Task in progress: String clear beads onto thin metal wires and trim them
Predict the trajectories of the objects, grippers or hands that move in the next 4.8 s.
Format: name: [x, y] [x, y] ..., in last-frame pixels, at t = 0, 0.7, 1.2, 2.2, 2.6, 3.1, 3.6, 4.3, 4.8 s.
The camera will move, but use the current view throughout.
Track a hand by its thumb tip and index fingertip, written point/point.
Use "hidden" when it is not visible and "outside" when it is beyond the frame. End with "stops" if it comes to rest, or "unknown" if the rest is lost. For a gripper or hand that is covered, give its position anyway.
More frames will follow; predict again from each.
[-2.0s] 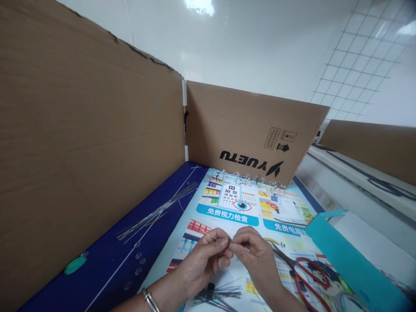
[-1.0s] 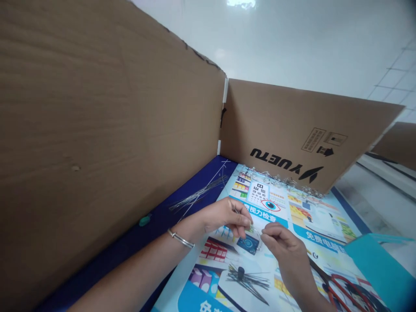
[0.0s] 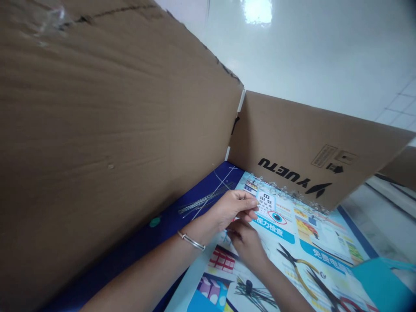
thin metal wire with clear beads: [246, 200] [277, 243] [276, 242] [282, 249] [274, 231] [226, 177] [250, 204] [263, 237] [260, 237]
left hand: [258, 201]/[257, 205] [281, 240]/[276, 242] [277, 238]/[275, 240] [281, 247]/[282, 247] [274, 232]/[274, 235] [244, 180]/[244, 183] [262, 205]/[262, 210] [277, 240]/[275, 246] [275, 241]/[272, 243]
right hand: [232, 232]/[225, 229] [293, 253]/[296, 250] [292, 254]/[295, 252] [292, 258]/[285, 253] [284, 241]/[280, 238] [198, 246]/[191, 243] [250, 235]/[247, 232] [297, 250]/[292, 241] [295, 252]/[290, 244]

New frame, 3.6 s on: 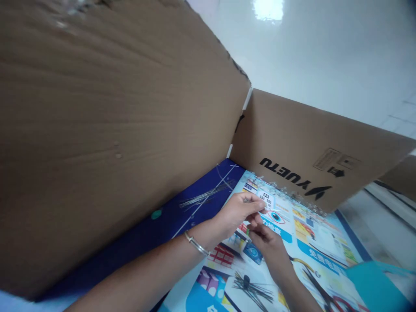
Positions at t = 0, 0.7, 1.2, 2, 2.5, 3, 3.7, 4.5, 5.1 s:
thin metal wire with clear beads: [254, 202] [263, 235] [260, 235] [260, 236] [261, 241] [269, 246] [262, 223] [234, 179] [258, 237]
left hand: [265, 203]/[265, 208] [277, 239]/[274, 244] [275, 240]/[272, 242] [273, 239]/[272, 242] [274, 243]/[272, 244] [277, 249]/[277, 246] [277, 229]/[273, 227] [255, 184]/[255, 182] [275, 240]/[272, 239]
right hand: [251, 233]/[248, 229] [296, 249]/[291, 241] [294, 251]/[289, 243] [292, 251]/[290, 243] [289, 251]/[287, 244] [285, 257]/[283, 258] [279, 253]/[276, 245] [190, 239]/[181, 243] [292, 256]/[290, 247]

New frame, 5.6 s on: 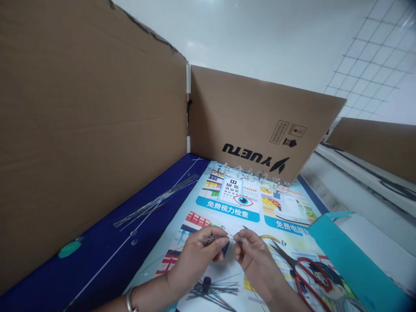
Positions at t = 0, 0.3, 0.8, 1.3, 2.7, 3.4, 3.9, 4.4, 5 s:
thin metal wire with clear beads: [209, 240] [209, 239] [210, 238] [209, 238] [211, 242] [213, 243] [229, 247] [231, 235] [254, 238]
clear bead: [235, 239] [236, 239] [237, 239] [236, 238] [239, 239] [238, 244] [231, 248] hidden hidden
left hand: [229, 238]/[227, 237] [228, 237]/[226, 236] [225, 235]/[224, 235] [225, 234]/[224, 233] [228, 239]/[226, 239] [231, 242]/[228, 243] [228, 242]/[228, 247] [211, 215]/[215, 215] [228, 231]/[231, 230]
right hand: [245, 241]/[242, 234] [245, 239]/[243, 234] [243, 242]/[242, 235] [242, 244]/[241, 234] [243, 243]/[244, 237] [237, 246]/[241, 239] [235, 249]/[234, 250] [262, 225]/[258, 226] [279, 223]/[276, 224]

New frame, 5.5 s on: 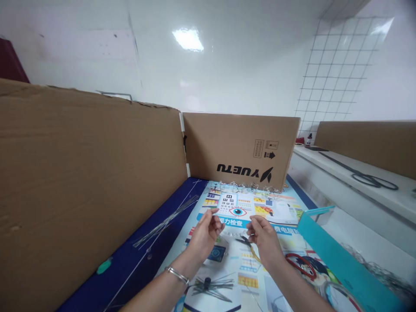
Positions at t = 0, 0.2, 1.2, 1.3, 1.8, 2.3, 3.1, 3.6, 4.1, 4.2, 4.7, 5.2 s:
thin metal wire with clear beads: [233, 235] [238, 247] [237, 261] [238, 263] [236, 254] [229, 263] [227, 267] [229, 265] [234, 251] [238, 254] [233, 249] [232, 249]
yellow-handled pliers: [249, 244] [249, 244] [249, 244] [249, 244] [249, 244] [249, 240] [250, 248] [249, 242] [252, 237] [251, 238] [256, 234] [256, 240]
left hand: [211, 211]/[217, 210] [221, 221]/[228, 225] [238, 245]/[241, 255] [238, 245]/[240, 255] [232, 239]/[235, 245] [233, 239]/[234, 247] [229, 233]/[229, 242] [225, 230]/[230, 230] [233, 241]/[234, 241] [235, 247]/[237, 246] [231, 245]/[232, 244] [228, 248]/[229, 246]
right hand: [253, 221]/[251, 221] [247, 231]/[244, 231] [238, 250]/[243, 248] [238, 250]/[242, 248] [253, 253]/[250, 240] [254, 246]/[252, 244] [250, 254]/[245, 254] [245, 247]/[245, 249] [248, 241]/[247, 244] [247, 242]/[247, 246] [250, 234]/[248, 238] [251, 242]/[252, 243]

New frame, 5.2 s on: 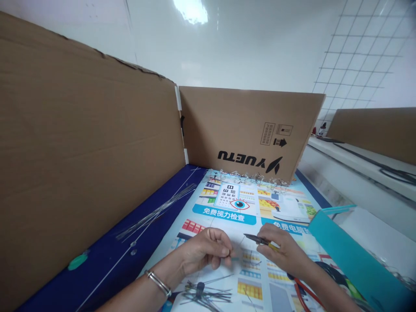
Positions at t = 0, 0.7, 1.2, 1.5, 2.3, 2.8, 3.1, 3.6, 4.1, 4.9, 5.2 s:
thin metal wire with clear beads: [233, 255] [233, 257] [224, 230] [217, 236] [207, 222] [218, 229] [220, 232] [211, 223] [208, 229] [220, 252] [220, 255]
yellow-handled pliers: [261, 241] [261, 243] [260, 236] [252, 244] [232, 273] [228, 288] [232, 291] [235, 269] [243, 246] stops
left hand: [229, 253]/[230, 250] [230, 257]/[231, 253] [227, 231]/[225, 224] [219, 222]/[219, 222] [208, 215]/[213, 221] [218, 221]/[223, 229] [220, 224]/[226, 232] [212, 216]/[216, 223] [207, 220]/[210, 225] [215, 229]/[218, 240] [217, 231]/[219, 241]
right hand: [258, 247]/[259, 247] [257, 250]/[260, 251] [258, 240]/[259, 238] [252, 246]/[254, 246] [233, 279]/[240, 278] [228, 300]/[240, 298] [229, 306]/[245, 306] [236, 276]/[241, 278] [242, 257]/[242, 250] [229, 274]/[222, 272] [226, 280]/[219, 274]

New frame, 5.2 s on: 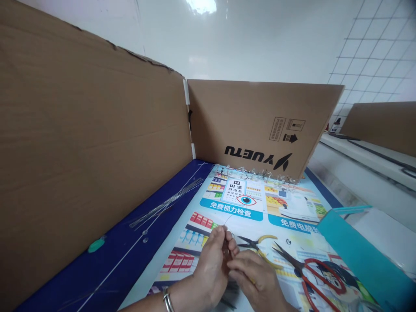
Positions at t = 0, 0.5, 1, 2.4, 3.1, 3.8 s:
thin metal wire with clear beads: [229, 249] [232, 237] [235, 241] [246, 261] [247, 268] [248, 275]
left hand: [226, 225]/[227, 235] [228, 217]/[234, 218] [230, 215]/[236, 222] [242, 235]/[244, 237] [249, 244]/[244, 249] [246, 245]/[242, 247]
right hand: [234, 273]/[228, 267] [253, 244]/[247, 245] [256, 238]/[250, 240] [256, 239]/[253, 240] [256, 250]/[248, 247] [257, 252]/[249, 244]

